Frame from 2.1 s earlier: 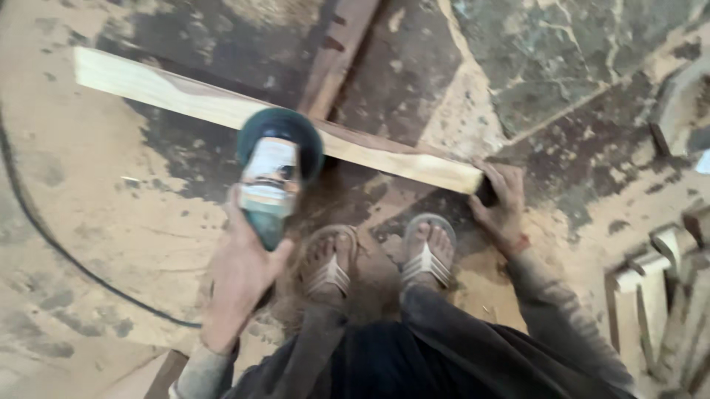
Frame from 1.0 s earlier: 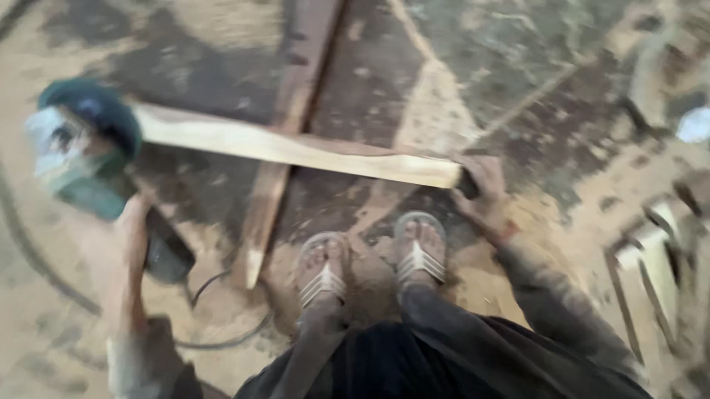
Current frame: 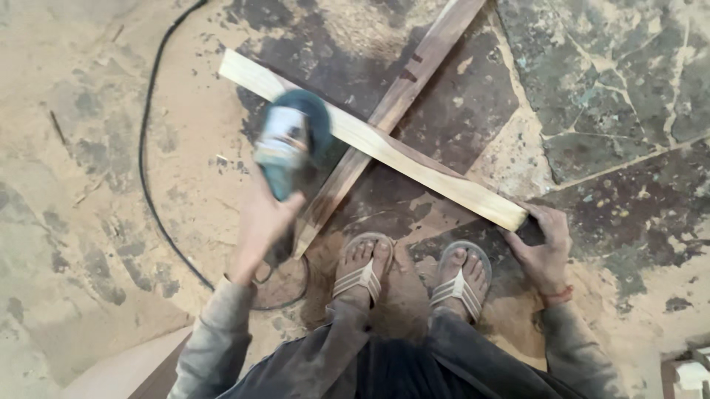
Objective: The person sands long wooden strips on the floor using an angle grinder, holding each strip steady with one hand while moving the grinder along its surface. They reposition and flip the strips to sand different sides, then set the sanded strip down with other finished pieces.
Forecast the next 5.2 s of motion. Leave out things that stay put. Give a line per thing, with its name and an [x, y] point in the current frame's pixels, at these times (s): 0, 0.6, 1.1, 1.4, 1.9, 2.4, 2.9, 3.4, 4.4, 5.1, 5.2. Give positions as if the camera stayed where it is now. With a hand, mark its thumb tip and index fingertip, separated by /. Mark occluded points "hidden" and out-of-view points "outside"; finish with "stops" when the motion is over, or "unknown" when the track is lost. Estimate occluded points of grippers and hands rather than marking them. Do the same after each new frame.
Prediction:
teal angle grinder: [282, 157] [255, 168] [229, 105] [323, 165] [389, 199] [442, 224] [188, 177] [191, 204] [394, 196] [299, 141] [316, 154]
pale curved wooden strip: [372, 142] [391, 123] [391, 131] [385, 132] [380, 129] [381, 127] [381, 121] [497, 100] [454, 167] stops
left hand: [300, 192]/[263, 156] [280, 198]/[238, 165] [250, 137]/[204, 99] [333, 210]/[296, 157] [385, 241]/[368, 174] [421, 261]/[424, 188] [216, 223]/[157, 163] [222, 239]/[177, 205] [375, 238]/[360, 167] [311, 181]/[266, 128] [317, 190]/[274, 138]
right hand: [507, 231]/[524, 207] [528, 232]/[547, 209] [520, 226]/[541, 208] [520, 230]/[541, 209] [521, 231]/[538, 211] [527, 227]/[540, 213] [496, 216]/[518, 190] [503, 139]/[490, 127] [523, 213]/[535, 194] [524, 214]/[532, 200] [521, 215]/[530, 200]

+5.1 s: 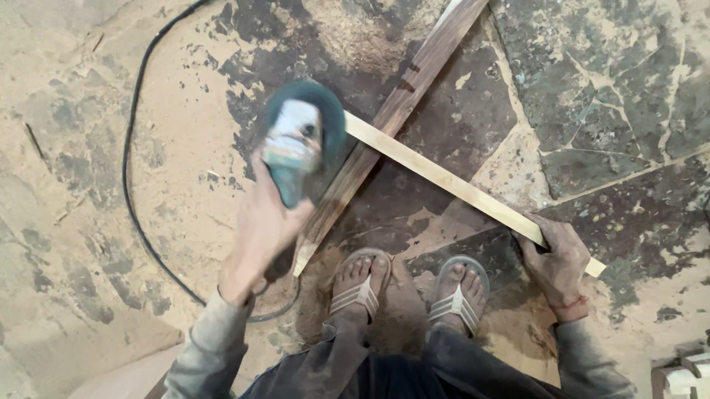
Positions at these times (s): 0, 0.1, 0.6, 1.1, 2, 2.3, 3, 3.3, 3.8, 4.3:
teal angle grinder: [292, 158] [310, 171] [375, 203] [251, 138] [286, 125] [352, 170] [360, 159] [290, 126] [442, 227] [271, 142]
pale curved wooden strip: [444, 177] [444, 179] [443, 180] [455, 167] [444, 159] [441, 166] [454, 168] [447, 162] [424, 155] [441, 161]
left hand: [305, 200]/[257, 146] [311, 209]/[266, 155] [369, 251]/[336, 184] [276, 173]/[232, 143] [301, 175]/[248, 119] [357, 221]/[317, 157] [359, 205]/[318, 142] [303, 171]/[254, 118] [418, 265]/[420, 192] [284, 187]/[241, 134]
right hand: [520, 229]/[528, 215] [517, 230]/[526, 214] [520, 232]/[526, 216] [516, 215]/[533, 199] [535, 230]/[545, 214] [537, 237]/[545, 217] [533, 233]/[545, 218] [534, 231]/[544, 214] [647, 247]/[650, 239] [607, 258]/[607, 258]

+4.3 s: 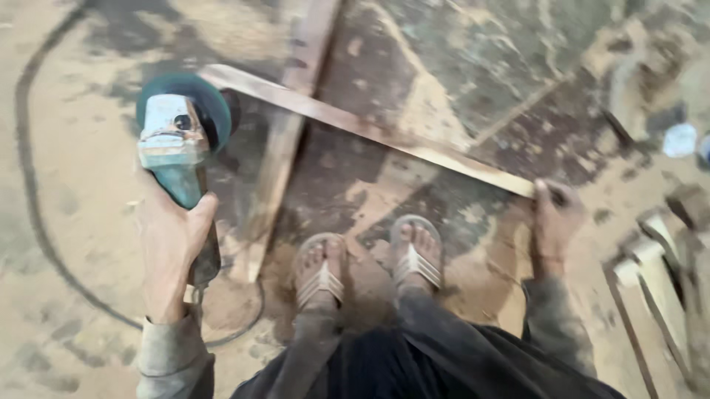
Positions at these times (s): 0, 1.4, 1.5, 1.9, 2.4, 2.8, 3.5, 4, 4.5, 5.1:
teal angle grinder: [177, 155] [164, 222] [164, 224] [158, 234] [168, 231] [207, 194] [227, 179] [229, 164] [217, 201] [231, 185]
pale curved wooden strip: [372, 133] [394, 142] [403, 140] [526, 114] [397, 151] stops
left hand: [207, 198]/[140, 154] [200, 242]/[154, 221] [199, 241]/[150, 221] [195, 251]/[145, 230] [204, 253]/[159, 228] [224, 223]/[193, 186] [241, 207]/[207, 171] [240, 189]/[216, 158] [233, 226]/[202, 192] [245, 210]/[206, 181]
right hand: [540, 181]/[541, 181] [428, 162]/[422, 170] [448, 166]/[433, 183] [522, 121]/[509, 109] [393, 175]/[387, 182] [375, 155]/[369, 121] stops

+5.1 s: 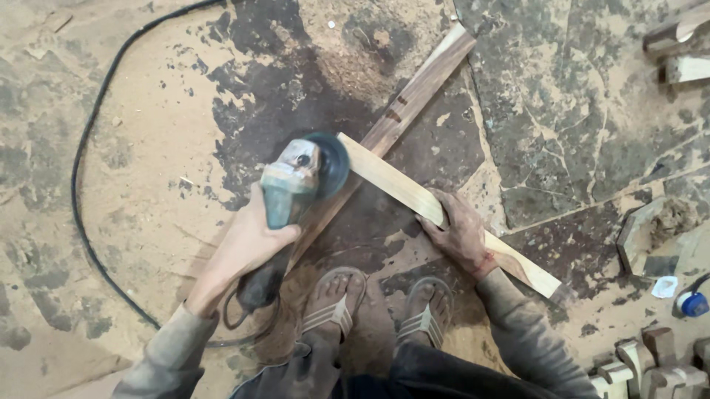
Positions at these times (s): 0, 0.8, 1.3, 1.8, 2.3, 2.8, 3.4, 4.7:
teal angle grinder: [288, 197] [281, 186] [286, 184] [299, 182] [299, 181] [291, 180] [279, 174] [289, 196]
left hand: [296, 226]/[264, 185] [282, 203]/[289, 172] [291, 200]/[298, 172] [302, 211]/[270, 169] [304, 206]/[273, 169] [298, 196]/[303, 164] [290, 178]/[298, 167] [294, 227]/[263, 164]

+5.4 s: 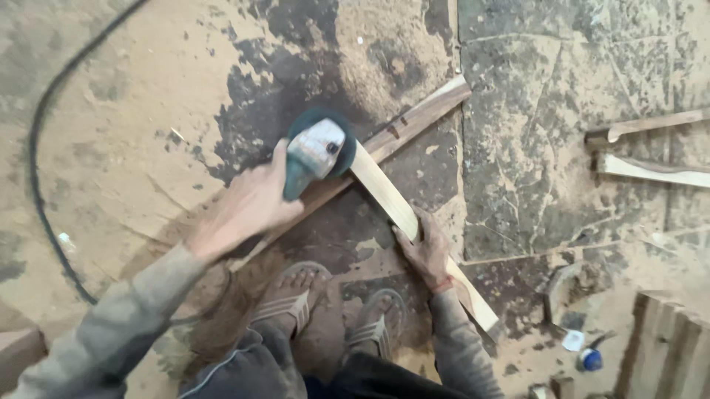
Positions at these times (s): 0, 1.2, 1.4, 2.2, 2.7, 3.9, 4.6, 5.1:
teal angle grinder: [305, 166] [128, 142] [190, 166] [305, 167] [306, 165] [308, 169] [315, 165] [315, 169]
pale curved wooden strip: [415, 228] [431, 235] [431, 235] [451, 226] stops
dark brown wooden strip: [364, 160] [355, 184] [360, 182] stops
left hand: [296, 199]/[275, 134] [144, 205]/[83, 103] [201, 220]/[168, 158] [311, 179]/[319, 158] [311, 181]/[317, 155] [314, 194]/[301, 154] [316, 191]/[291, 144] [312, 193]/[296, 149]
right hand: [388, 219]/[410, 191] [279, 252]/[273, 214] [300, 236]/[293, 209] [416, 177]/[420, 192] [415, 177]/[419, 184] stops

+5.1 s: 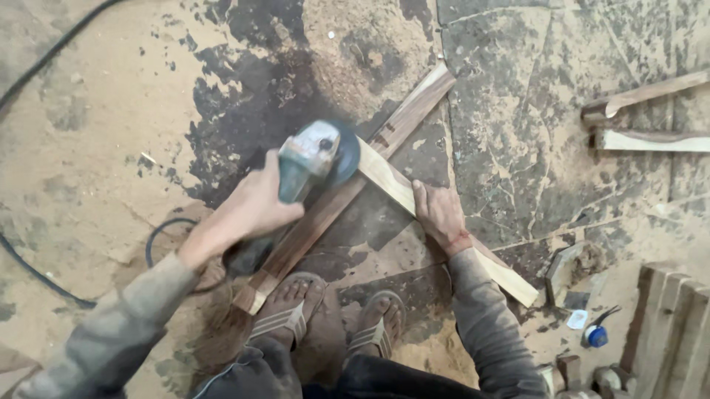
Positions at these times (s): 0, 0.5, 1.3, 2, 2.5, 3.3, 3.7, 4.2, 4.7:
teal angle grinder: [297, 177] [296, 187] [275, 182] [265, 180] [268, 184] [283, 192] [283, 184] [297, 175] [296, 184]
left hand: [296, 203]/[276, 157] [292, 222]/[263, 161] [288, 195]/[298, 171] [285, 183]/[296, 176] [285, 190]/[296, 178] [292, 211]/[294, 172] [296, 200]/[302, 164] [303, 200]/[295, 157] [299, 210]/[276, 164]

